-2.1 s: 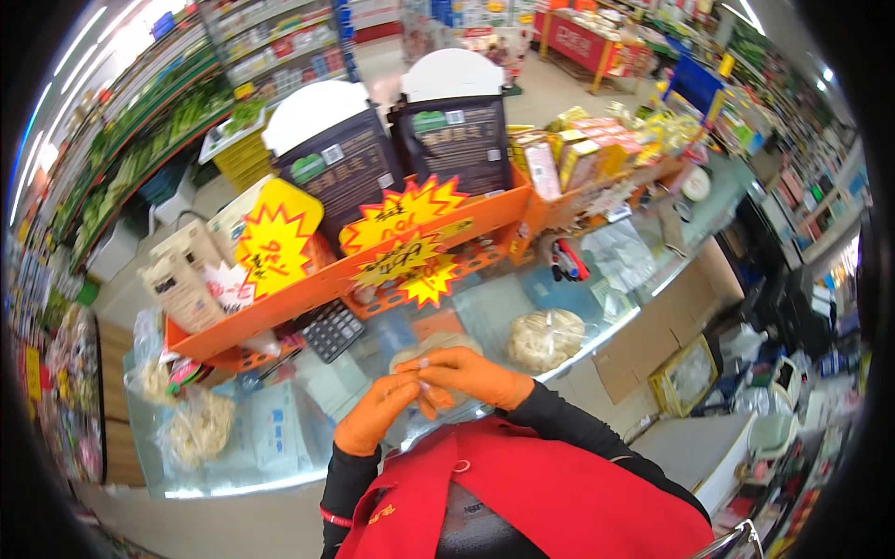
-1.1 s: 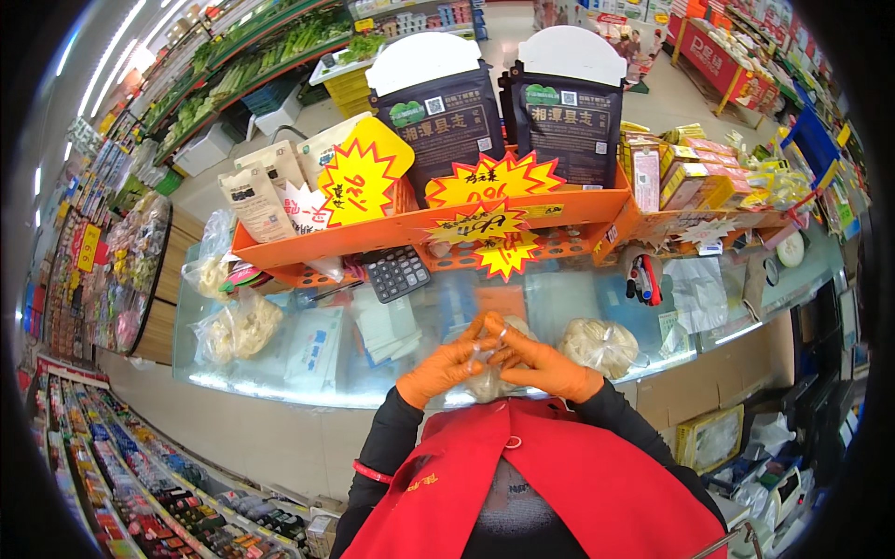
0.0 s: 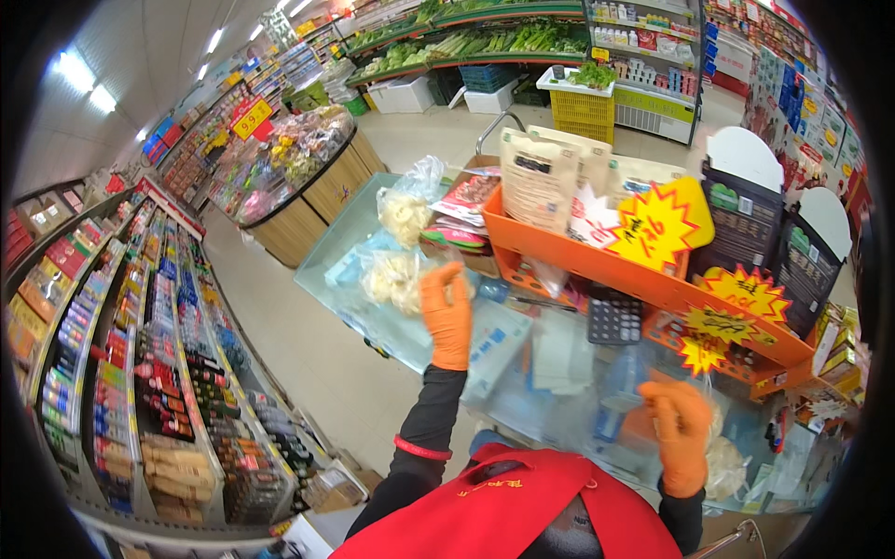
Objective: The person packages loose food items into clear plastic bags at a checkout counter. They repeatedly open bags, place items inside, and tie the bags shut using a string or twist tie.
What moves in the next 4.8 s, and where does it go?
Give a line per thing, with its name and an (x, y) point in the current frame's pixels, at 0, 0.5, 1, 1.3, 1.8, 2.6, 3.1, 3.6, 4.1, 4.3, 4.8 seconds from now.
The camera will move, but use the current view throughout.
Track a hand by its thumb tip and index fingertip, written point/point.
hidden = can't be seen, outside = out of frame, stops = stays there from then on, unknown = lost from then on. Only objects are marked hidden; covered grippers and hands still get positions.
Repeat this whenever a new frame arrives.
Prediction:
clear bag of pale food: (706, 416) (687, 420) stops
clear bag of pale food: (411, 289) (453, 297) (442, 296) (427, 324) (425, 342) (466, 350) (456, 362) (451, 353) (445, 357) stops
left hand: (461, 279)/(459, 269) (419, 267)/(413, 267) (394, 280)/(410, 280) (398, 285)/(417, 292) (397, 319)/(416, 339) (459, 292)/(475, 299) (451, 335)/(455, 338) (442, 313)/(449, 304) (371, 283)/(379, 291) (353, 279)/(368, 285) (389, 295)/(397, 300)
right hand: (657, 402)/(649, 394) (456, 273)/(467, 276) (450, 271)/(455, 278) (449, 295)/(436, 304) (429, 316)/(409, 325) (448, 397)/(443, 390) (445, 340)/(453, 313) (455, 354)/(452, 331) (405, 264)/(411, 270) (428, 252)/(427, 265) (417, 257)/(413, 255)

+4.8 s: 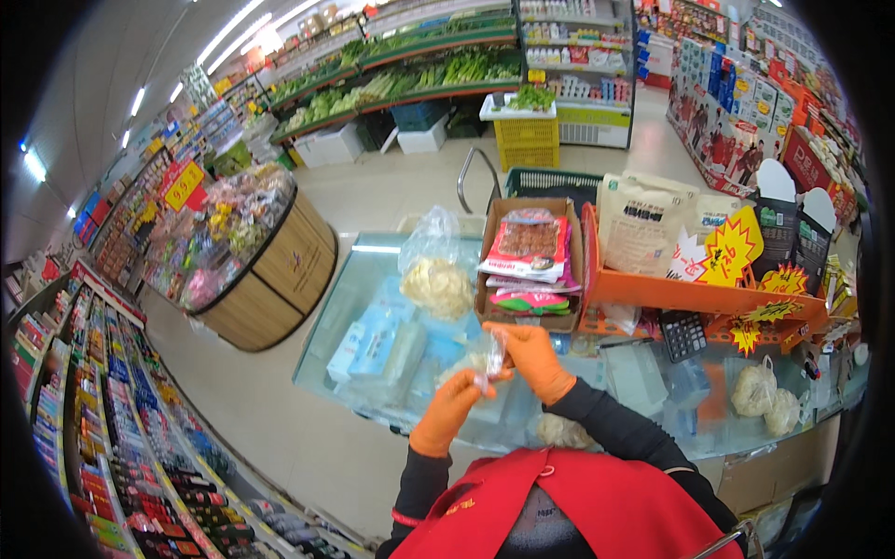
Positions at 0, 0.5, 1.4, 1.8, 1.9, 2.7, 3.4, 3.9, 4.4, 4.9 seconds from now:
small clear bag of pale food: (470, 375) (478, 409) (497, 408) (494, 406) (501, 403) (509, 390) stops
large clear bag of pale food: (438, 286) (438, 286) (438, 286) (438, 286) (438, 286) (442, 289) (486, 389) (654, 422) (666, 400) (653, 409)
left hand: (481, 386)/(492, 388) (461, 399)/(476, 407) (495, 392)/(501, 373) (473, 378)/(477, 379) (469, 373)/(475, 372) (420, 264)/(427, 276) (498, 337)/(524, 326) (687, 407)/(702, 399) (652, 380)/(643, 380) (620, 367)/(616, 376)
right hand: (497, 331)/(485, 330) (493, 390)/(466, 381) (511, 409)/(495, 361) (519, 416)/(522, 414) (529, 444)/(536, 436) (540, 404)/(531, 398) (523, 388)/(509, 369) (664, 401)/(672, 366) (677, 404)/(667, 405) (686, 444)/(685, 441)

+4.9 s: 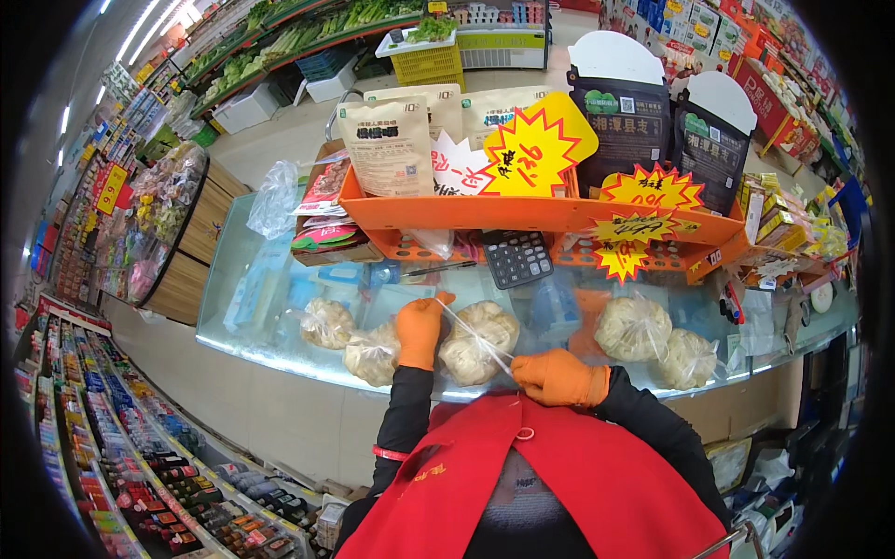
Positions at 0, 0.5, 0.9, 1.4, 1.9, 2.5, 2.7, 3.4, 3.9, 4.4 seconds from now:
large clear bag of pale food: (478, 342) (477, 347) (477, 346) (474, 347) (483, 343) (488, 323) stops
left hand: (443, 294)/(446, 304) (451, 327)/(469, 308) (443, 321)/(459, 306) (433, 317)/(455, 309) (483, 357)/(476, 343) (422, 343)/(391, 311) (438, 343)/(406, 307) (352, 342)/(334, 323) (311, 318)/(311, 302) (332, 337)/(330, 315)
right hand: (526, 387)/(524, 384) (533, 351)/(505, 352) (517, 359)/(508, 374) (530, 330)/(504, 342) (496, 334)/(484, 322) (602, 272)/(591, 273) (588, 283)/(579, 282) (597, 274)/(587, 257) (350, 352)/(337, 347) (340, 329)/(337, 324)

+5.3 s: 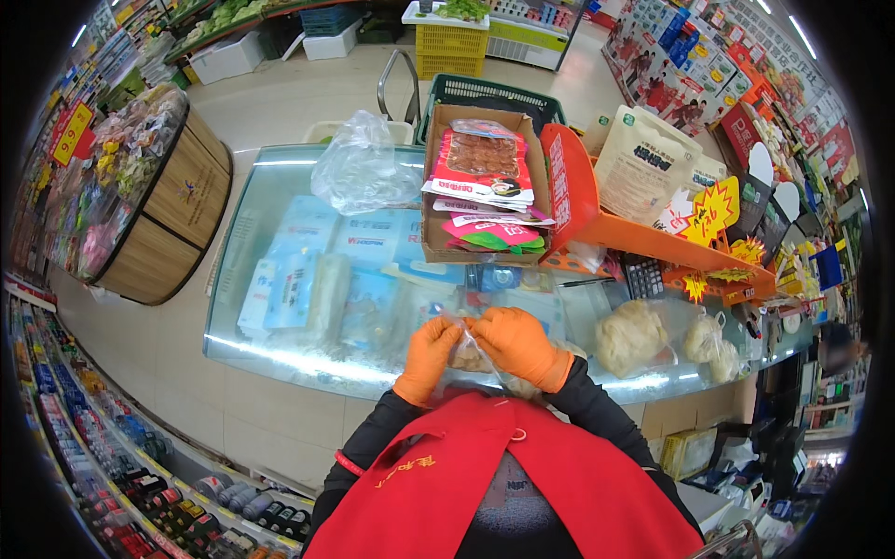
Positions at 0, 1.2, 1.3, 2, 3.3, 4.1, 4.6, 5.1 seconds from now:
small clear bag of pale food: (470, 349) (476, 354) (472, 360) (481, 353) (480, 350) (469, 349) (475, 342) (528, 292)
left hand: (457, 327)/(465, 328) (455, 331)/(454, 321) (457, 333)/(455, 326) (470, 339)/(469, 331) (466, 327)/(462, 318) (428, 314)/(441, 301) (456, 341)/(453, 323) (488, 313)/(486, 280)
right hand: (477, 338)/(471, 329) (461, 332)/(464, 322) (463, 337)/(464, 323) (489, 336)/(491, 329) (489, 342)/(495, 338) (492, 325)/(494, 314) (477, 341)/(479, 332) (558, 307)/(547, 295)

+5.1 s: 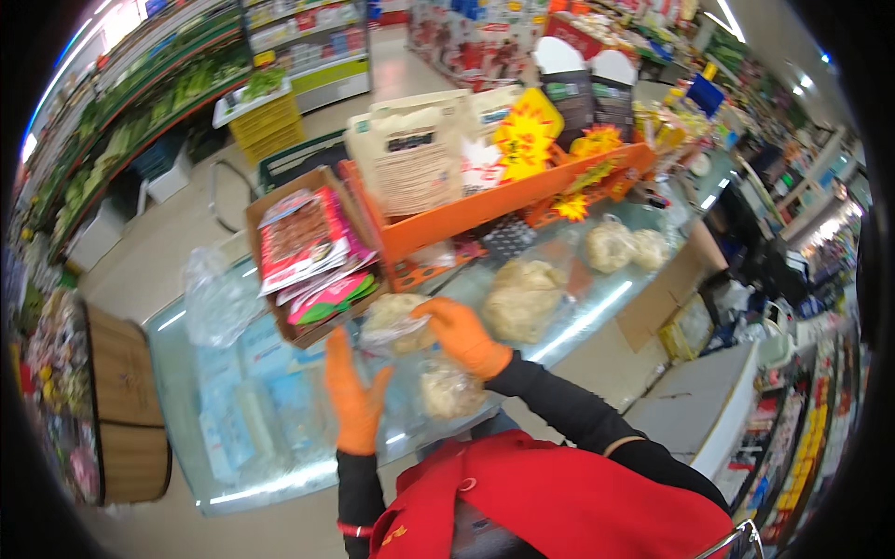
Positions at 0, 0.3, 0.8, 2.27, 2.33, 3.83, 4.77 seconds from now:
small clear bag of pale food: (397, 323) (412, 320) (444, 334) hidden hidden hidden hidden
left hand: (373, 363)/(351, 338) (367, 333)/(369, 327) (349, 362)/(355, 361) (725, 225)/(729, 226) (728, 224)/(731, 224) (743, 167)/(744, 168) (750, 171)/(752, 172)
right hand: (432, 319)/(416, 314) (454, 298)/(439, 294) (492, 318)/(480, 301) (681, 398)/(678, 403) (684, 386)/(681, 391) (743, 211)/(748, 205) (754, 231)/(757, 230)

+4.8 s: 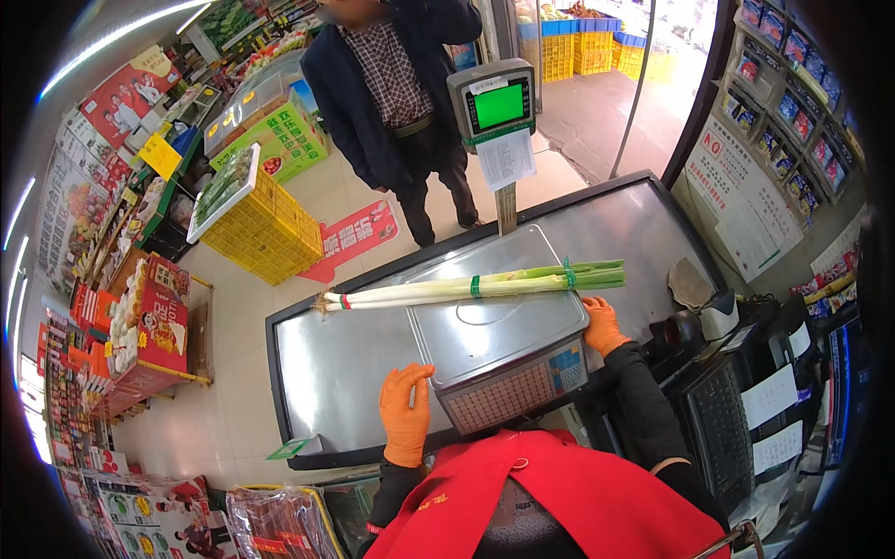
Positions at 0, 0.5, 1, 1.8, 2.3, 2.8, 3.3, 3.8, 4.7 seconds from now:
bundle of long green onions: (473, 286) (486, 285) (556, 308) (768, 293) (622, 253) (648, 299) stops
small white price label: hidden (642, 331) (606, 356) hidden hidden hidden hidden hidden hidden
empty clear plastic bag: hidden hidden hidden hidden hidden (647, 528) (647, 528) (655, 524) (705, 553)
left hand: (423, 379)/(430, 370) (460, 302)/(446, 276) (504, 341)/(501, 358) (689, 286)/(684, 305) (620, 216)/(599, 217) (625, 224)/(602, 211) (698, 543)/(706, 548) (645, 537)/(652, 534) (662, 548)/(667, 543)
right hand: (584, 329)/(579, 302) (641, 345)/(634, 324) (611, 362)/(597, 361) (732, 499)/(753, 505) (722, 505)/(729, 507) outside (658, 555)/(658, 550) (646, 508)/(649, 508) outside

